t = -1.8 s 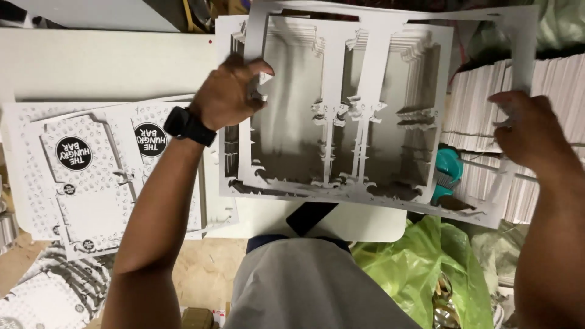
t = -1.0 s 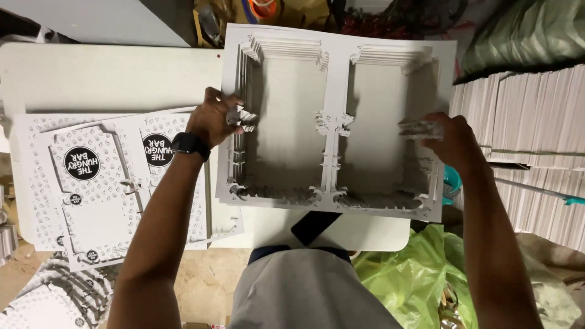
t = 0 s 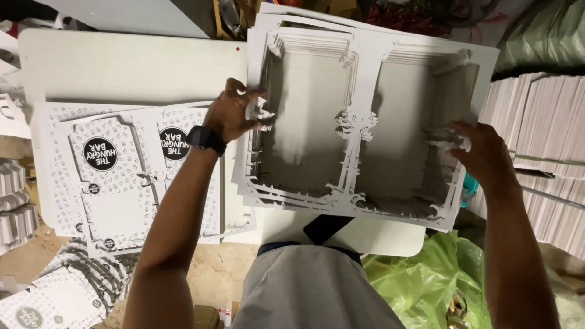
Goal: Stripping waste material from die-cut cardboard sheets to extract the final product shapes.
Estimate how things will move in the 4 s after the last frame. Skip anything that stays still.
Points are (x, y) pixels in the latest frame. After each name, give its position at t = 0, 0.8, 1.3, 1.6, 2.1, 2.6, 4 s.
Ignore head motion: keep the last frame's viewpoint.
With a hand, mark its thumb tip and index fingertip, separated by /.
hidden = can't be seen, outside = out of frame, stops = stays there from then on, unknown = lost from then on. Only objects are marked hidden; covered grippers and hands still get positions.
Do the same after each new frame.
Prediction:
left hand: (262, 125)/(265, 92) (257, 124)/(266, 98) (264, 124)/(273, 97) (257, 113)/(265, 88) (261, 118)/(267, 88) (264, 134)/(263, 104) (264, 132)/(266, 99)

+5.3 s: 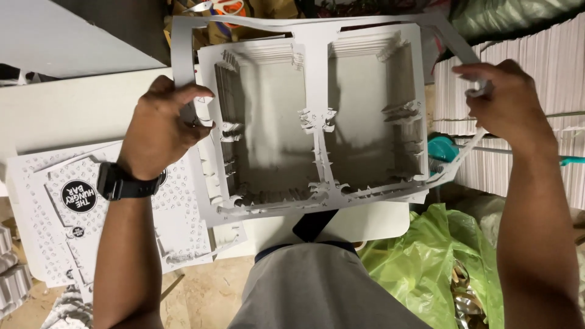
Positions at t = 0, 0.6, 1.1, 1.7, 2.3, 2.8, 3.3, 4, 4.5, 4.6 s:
left hand: (205, 128)/(212, 96) (192, 142)/(200, 110) (235, 148)/(229, 120) (230, 145)/(230, 117) (228, 147)/(231, 124) (224, 143)/(229, 118) (230, 146)/(230, 117) (235, 182)/(218, 167) (235, 218)/(238, 194) (233, 218)/(235, 192)
right hand: (478, 98)/(457, 69) (486, 119)/(483, 87) (413, 129)/(414, 102) (409, 126)/(407, 99) (414, 130)/(408, 103) (412, 129)/(407, 101) (412, 130)/(408, 104) (411, 150)/(441, 124) (340, 220)/(335, 189) (340, 216)/(333, 188)

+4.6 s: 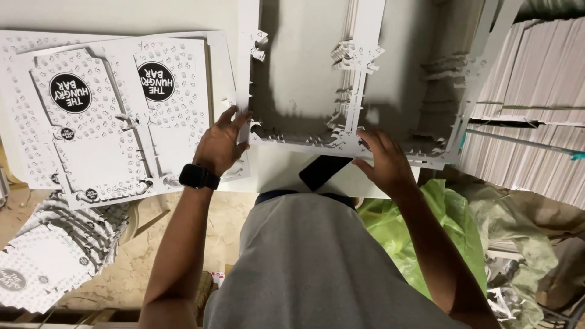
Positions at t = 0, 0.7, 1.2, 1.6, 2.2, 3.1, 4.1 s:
left hand: (245, 146)/(252, 117) (241, 144)/(245, 118) (243, 143)/(246, 119) (243, 143)/(247, 119) (243, 144)/(247, 120) (329, 158)/(336, 125) (331, 144)/(336, 131)
right hand: (358, 162)/(359, 130) (351, 159)/(349, 138) (351, 157)/(347, 139) (356, 156)/(349, 138) (351, 156)/(350, 139) (347, 154)/(346, 137) (454, 151)/(453, 150)

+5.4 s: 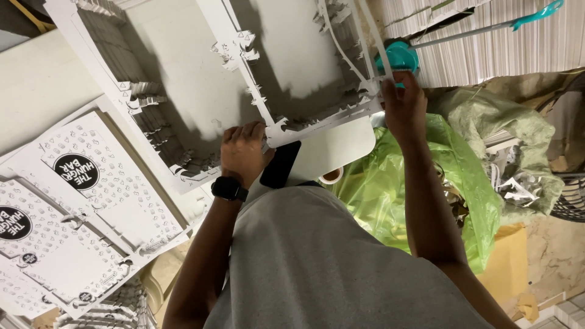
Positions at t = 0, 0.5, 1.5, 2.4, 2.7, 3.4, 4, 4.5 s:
left hand: (269, 145)/(262, 129) (270, 148)/(262, 129) (274, 141)/(261, 121) (284, 147)/(263, 119) (284, 148)/(268, 125) (283, 147)/(268, 123) (278, 150)/(266, 124) (275, 149)/(264, 125)
right hand: (386, 84)/(384, 79) (377, 101)/(385, 84) (385, 102)/(397, 90) (378, 89)/(387, 82) (379, 95)/(391, 71) (397, 85)/(394, 74) (401, 90)/(400, 74) (391, 87)/(387, 81)

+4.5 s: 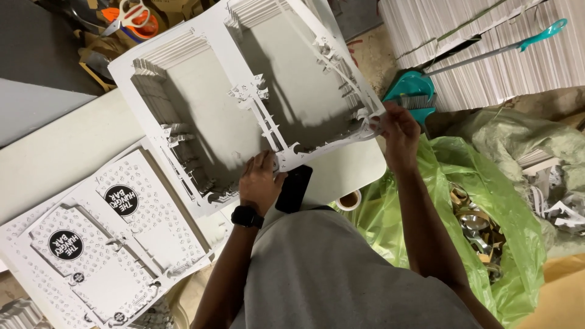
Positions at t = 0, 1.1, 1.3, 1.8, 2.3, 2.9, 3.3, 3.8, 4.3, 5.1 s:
white die-cut cardboard waste frame: (247, 90) (244, 93) (244, 92) (87, 107) (13, 250) outside (227, 326) outside outside (257, 273)
thin printed cardboard waste border: (115, 242) (115, 242) (115, 242) (115, 242) (115, 242) (115, 242) (115, 242) (115, 242) (115, 242) (108, 259)
left hand: (285, 175)/(274, 153) (275, 169)/(265, 148) (260, 162)/(254, 146) outside/(47, 164) (18, 323)/outside outside outside outside outside (151, 281)/(147, 269)
right hand: (386, 113)/(383, 108) (387, 109)/(382, 105) (405, 108)/(391, 101) (376, 122)/(381, 113) (263, 195)/(263, 125) outside (257, 307)/(238, 283) outside outside/(275, 307) (267, 284)/(268, 259)

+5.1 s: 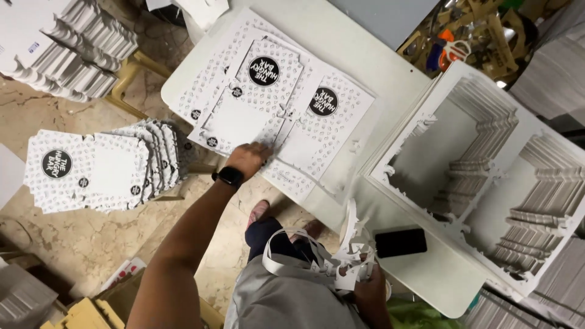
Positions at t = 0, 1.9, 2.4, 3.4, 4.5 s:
white die-cut cardboard waste frame: (338, 256) (344, 189) (357, 259) outside outside
thin printed cardboard waste border: (285, 117) (262, 190) (305, 235) outside outside
left hand: (260, 158)/(272, 150) (314, 197)/(320, 190) (268, 296)/(292, 190) outside outside
right hand: (341, 273)/(358, 260) (415, 278)/(411, 239) (316, 299)/(338, 253) outside outside

